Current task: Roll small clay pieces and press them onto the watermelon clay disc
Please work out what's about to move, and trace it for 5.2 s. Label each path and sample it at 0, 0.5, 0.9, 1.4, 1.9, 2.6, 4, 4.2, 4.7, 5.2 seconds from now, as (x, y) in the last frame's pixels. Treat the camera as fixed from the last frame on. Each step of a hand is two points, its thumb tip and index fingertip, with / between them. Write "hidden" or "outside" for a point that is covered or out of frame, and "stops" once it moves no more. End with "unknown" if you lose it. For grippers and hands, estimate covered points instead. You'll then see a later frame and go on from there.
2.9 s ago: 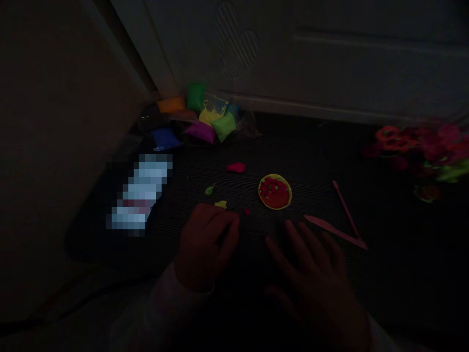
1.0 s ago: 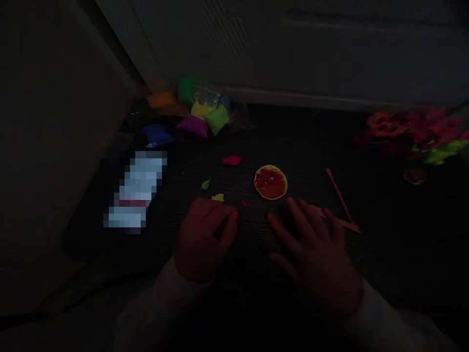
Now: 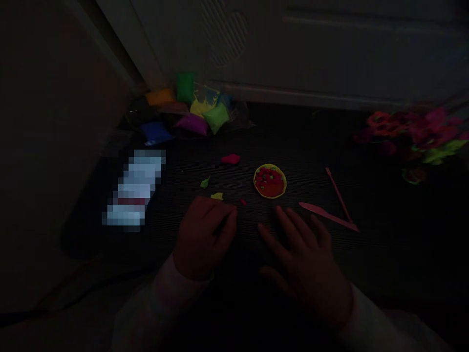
pink plastic clay knife: (329, 216) (329, 216) (329, 216) (329, 216) (329, 216) (329, 216) (327, 219) (325, 217) (312, 245) (300, 253)
small red clay strip: hidden (273, 219) hidden hidden hidden hidden (282, 236) (275, 233) (275, 234) hidden
left hand: (234, 214)/(238, 211) (234, 214)/(237, 211) (234, 214)/(237, 211) (235, 215)/(238, 212) (235, 214)/(238, 212) (234, 214)/(237, 211) (279, 239)/(281, 235) (272, 237)/(274, 232) (272, 239)/(279, 227) (275, 240)/(273, 238)
right hand: (262, 263)/(261, 224) (285, 238)/(283, 212) (273, 227)/(275, 225) (272, 254)/(273, 226) (268, 262)/(270, 228) (270, 262)/(269, 227) (326, 222)/(322, 215) (323, 222)/(318, 218) (316, 246)/(300, 242) (318, 265)/(292, 251)

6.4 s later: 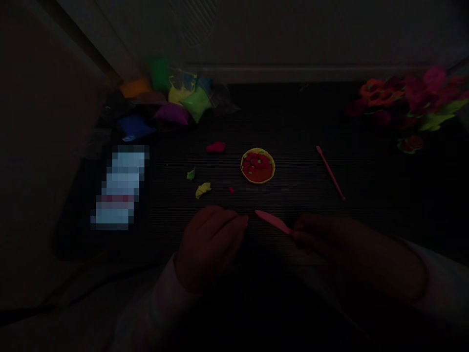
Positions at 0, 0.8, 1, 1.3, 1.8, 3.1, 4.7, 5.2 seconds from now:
pink plastic clay knife: (288, 230) (280, 228) (279, 228) (278, 226) (279, 227) (283, 241) hidden hidden
left hand: (240, 229)/(248, 221) (255, 241)/(264, 220) (257, 241)/(264, 220) (260, 243)/(264, 220) (259, 242)/(264, 220) (254, 229)/(259, 215) unknown
right hand: (294, 233)/(295, 245) (285, 227)/(289, 240) (283, 232)/(282, 236) (297, 245)/(266, 220) (295, 242)/(267, 222) (298, 249)/(272, 234) unknown

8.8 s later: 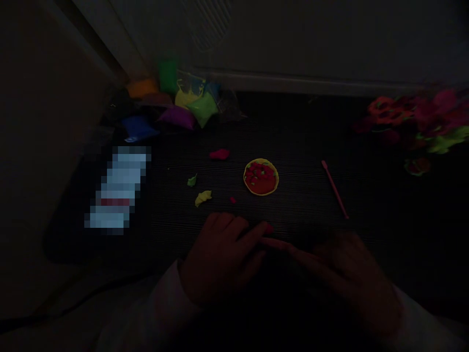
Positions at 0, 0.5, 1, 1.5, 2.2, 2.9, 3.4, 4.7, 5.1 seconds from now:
pink plastic clay knife: (289, 247) (281, 226) (280, 227) (315, 205) (314, 211) stops
left hand: (260, 253)/(267, 226) (249, 241)/(260, 221) (254, 247)/(265, 229) (252, 243)/(260, 221) (253, 240)/(258, 219) (259, 246)/(266, 222) (258, 248)/(265, 226) stops
right hand: (308, 267)/(284, 248) (297, 243)/(272, 221) (294, 241)/(269, 223) (325, 226)/(314, 201) (283, 244)/(273, 224) (277, 238)/(267, 217) (276, 240)/(264, 220) (275, 249)/(261, 226) (278, 249)/(265, 225)

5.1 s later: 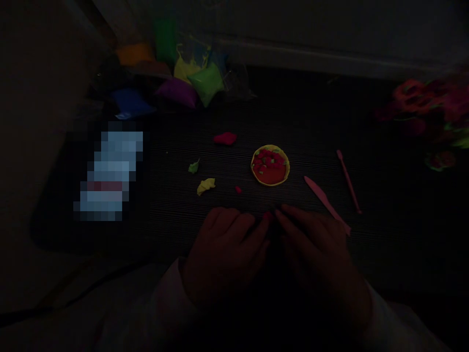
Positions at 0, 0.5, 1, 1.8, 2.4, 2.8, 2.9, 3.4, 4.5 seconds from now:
small red clay strip: (272, 216) (269, 217) (265, 219) (262, 224) (271, 215) (272, 215) (272, 215) (285, 245) (293, 267)
left hand: (265, 244)/(270, 221) (265, 244)/(268, 224) (258, 248)/(261, 232) (250, 245)/(256, 231) (248, 243)/(254, 230) (249, 243)/(255, 231) (249, 243)/(254, 231) (265, 250)/(286, 244) (285, 272)/(294, 266)
right hand: (285, 242)/(273, 217) (281, 242)/(270, 219) (277, 246)/(266, 221) (276, 254)/(261, 231) (282, 242)/(274, 217) (279, 227)/(279, 215) (276, 225)/(276, 215) (295, 258)/(285, 253) (297, 274)/(293, 269)

